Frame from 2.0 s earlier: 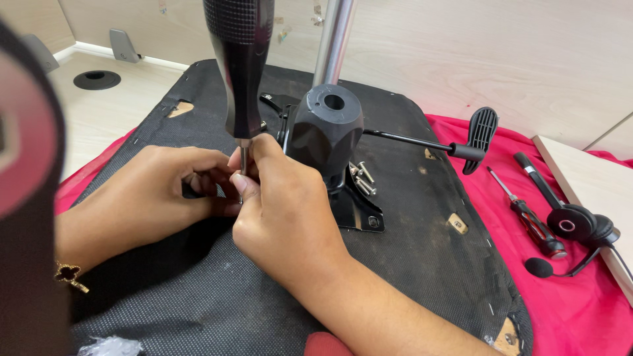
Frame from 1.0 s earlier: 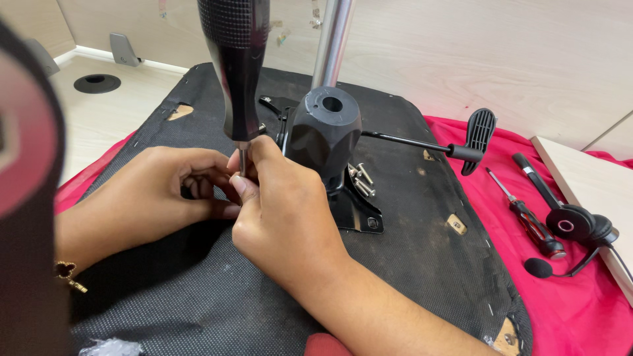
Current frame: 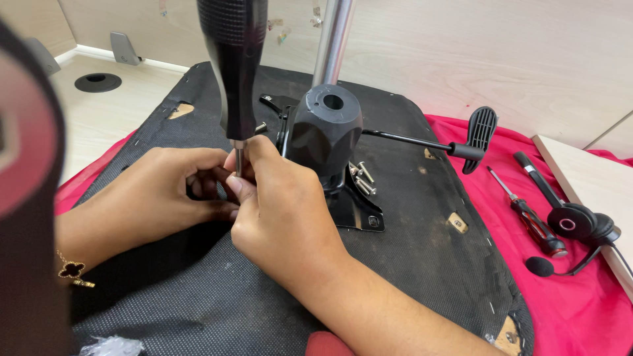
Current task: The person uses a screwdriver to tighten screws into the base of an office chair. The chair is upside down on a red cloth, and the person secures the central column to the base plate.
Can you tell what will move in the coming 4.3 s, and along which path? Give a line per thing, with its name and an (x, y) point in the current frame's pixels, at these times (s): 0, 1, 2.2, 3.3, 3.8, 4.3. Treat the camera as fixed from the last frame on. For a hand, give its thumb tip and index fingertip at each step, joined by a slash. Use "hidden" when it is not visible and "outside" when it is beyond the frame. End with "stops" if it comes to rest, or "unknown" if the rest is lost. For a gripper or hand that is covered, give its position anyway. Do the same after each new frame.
large black-handled screwdriver: (236, 84) (228, 80) (247, 68) (254, 70) (251, 73) (199, 76)
left hand: (235, 210)/(231, 191) (225, 209)/(233, 190) (226, 200)/(255, 158) (226, 199)/(243, 157) (232, 198)/(259, 161) (229, 163)/(236, 159)
right hand: (236, 179)/(235, 162) (229, 174)/(235, 161) (233, 165)/(240, 131) (230, 171)/(245, 146) (236, 180)/(228, 133) (218, 174)/(237, 136)

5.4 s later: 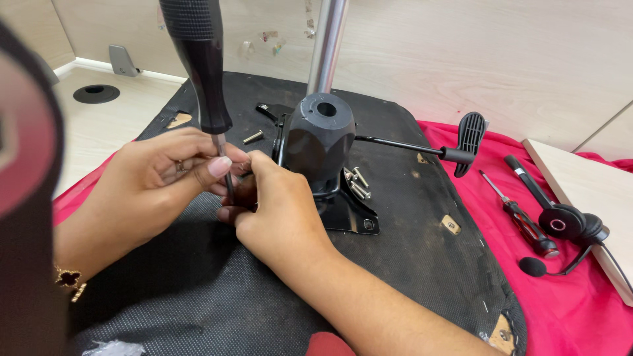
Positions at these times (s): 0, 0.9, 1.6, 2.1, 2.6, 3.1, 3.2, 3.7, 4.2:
large black-handled screwdriver: (207, 84) (220, 82) (218, 83) (204, 86) (238, 95) (181, 65) (181, 67) (175, 77) (194, 89)
left hand: (224, 164)/(237, 164) (230, 175)/(229, 140) (229, 178)/(232, 139) (225, 174)/(235, 123) (228, 176)/(228, 139) (200, 141)/(207, 111) (201, 143)/(207, 119) (207, 148)/(207, 126) (218, 163)/(220, 140)
right hand: (237, 209)/(230, 177) (225, 202)/(233, 174) (237, 197)/(234, 177) (233, 211)/(239, 185) (235, 205)/(239, 183) (241, 207)/(224, 181) (242, 205)/(231, 180) (236, 208)/(229, 179) (242, 210)/(233, 175)

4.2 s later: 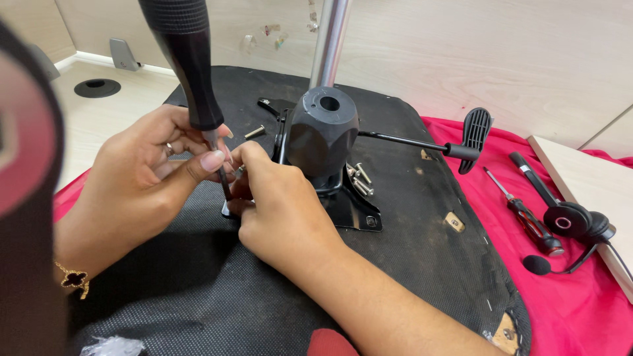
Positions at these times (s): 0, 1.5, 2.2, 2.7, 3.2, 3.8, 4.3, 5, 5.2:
large black-handled screwdriver: (197, 83) (209, 85) (210, 85) (200, 90) (220, 83) (222, 86) (221, 85) (211, 81) (213, 80)
left hand: (220, 158)/(222, 135) (226, 164)/(234, 123) (225, 167)/(226, 140) (226, 173)/(241, 135) (229, 170)/(236, 151) (227, 168)/(230, 141) (222, 165)/(226, 146) (226, 166)/(233, 128) (230, 165)/(242, 138)
right hand: (244, 206)/(235, 171) (224, 201)/(228, 160) (233, 204)/(229, 169) (213, 205)/(236, 175) (238, 202)/(229, 165) (233, 204)/(234, 170) (237, 205)/(231, 171) (232, 202)/(231, 170) (220, 206)/(242, 175)

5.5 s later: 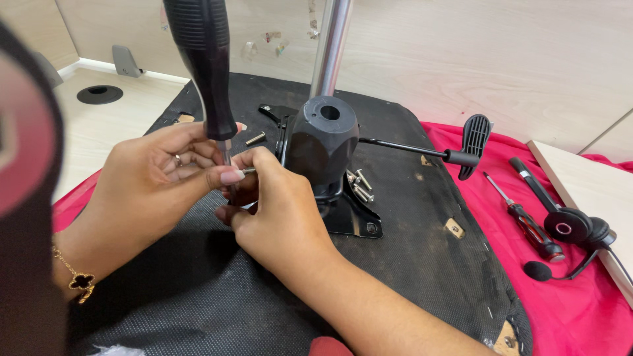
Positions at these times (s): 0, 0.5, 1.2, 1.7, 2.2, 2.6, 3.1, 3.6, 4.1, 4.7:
large black-handled screwdriver: (214, 89) (229, 86) (224, 93) (217, 87) (214, 86) (208, 84) (204, 86) (250, 103) (255, 101) (222, 86)
left hand: (224, 174)/(233, 139) (232, 176)/(233, 144) (236, 173)/(241, 152) (229, 163)/(229, 161) (225, 160)/(247, 152) (228, 167)/(234, 144) (226, 172)/(242, 140) (229, 179)/(234, 134) (238, 182)/(244, 165) (223, 169)/(239, 165)
right hand: (227, 211)/(231, 172) (232, 208)/(239, 178) (232, 202)/(223, 178) (223, 203)/(231, 182) (238, 201)/(230, 168) (234, 197)/(240, 171) (231, 217)/(239, 187) (228, 211)/(245, 180) (236, 205)/(240, 184) (236, 203)/(231, 185)

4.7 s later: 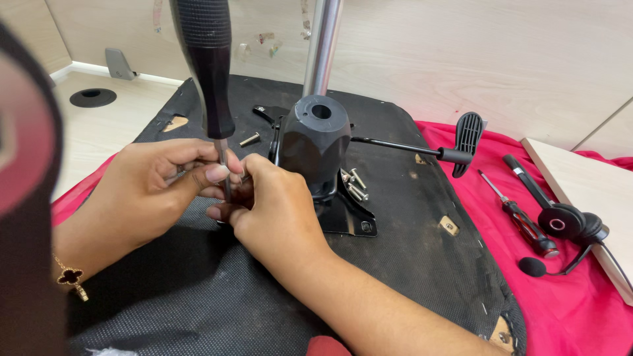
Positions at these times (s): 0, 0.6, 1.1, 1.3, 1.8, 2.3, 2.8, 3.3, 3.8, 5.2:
large black-handled screwdriver: (214, 87) (205, 86) (208, 84) (210, 83) (209, 84) (193, 83) (203, 82) (187, 84) (195, 85) (202, 88)
left hand: (216, 170)/(232, 166) (226, 168)/(227, 148) (221, 168)/(221, 138) (223, 162)/(226, 144) (231, 175)/(240, 134) (221, 169)/(233, 148) (221, 167)/(239, 163) (220, 170)/(232, 149) (220, 170)/(232, 134) (227, 172)/(232, 140)
right hand: (230, 204)/(225, 186) (226, 207)/(231, 186) (235, 197)/(226, 182) (226, 199)/(224, 181) (231, 195)/(226, 177) (216, 205)/(229, 182) (226, 206)/(227, 184) (222, 212)/(233, 180) (222, 206)/(232, 179) (237, 204)/(221, 185)

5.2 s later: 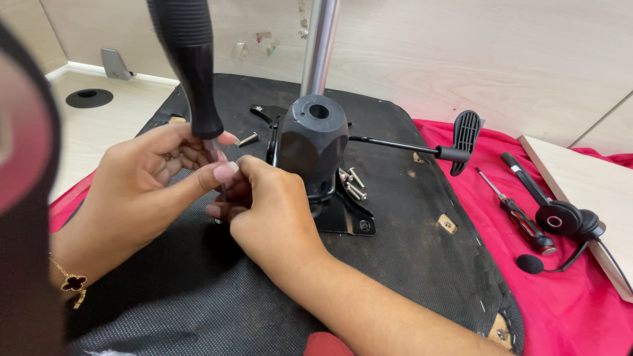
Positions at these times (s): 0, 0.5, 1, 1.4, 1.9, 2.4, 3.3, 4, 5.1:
large black-handled screwdriver: (199, 89) (192, 89) (197, 88) (196, 85) (209, 88) (206, 92) (199, 92) (187, 96) (197, 95)
left hand: (224, 173)/(230, 141) (219, 170)/(216, 139) (225, 171)/(228, 154) (219, 166)/(219, 133) (219, 168)/(240, 149) (225, 174)/(240, 162) (215, 166)/(220, 152) (216, 169)/(216, 153) (222, 173)/(230, 147)
right hand: (234, 205)/(218, 186) (233, 208)/(218, 187) (229, 202)/(222, 188) (217, 211)/(226, 190) (231, 203)/(223, 188) (212, 207)/(230, 189) (219, 209)/(221, 194) (215, 210)/(230, 197) (228, 208)/(220, 190)

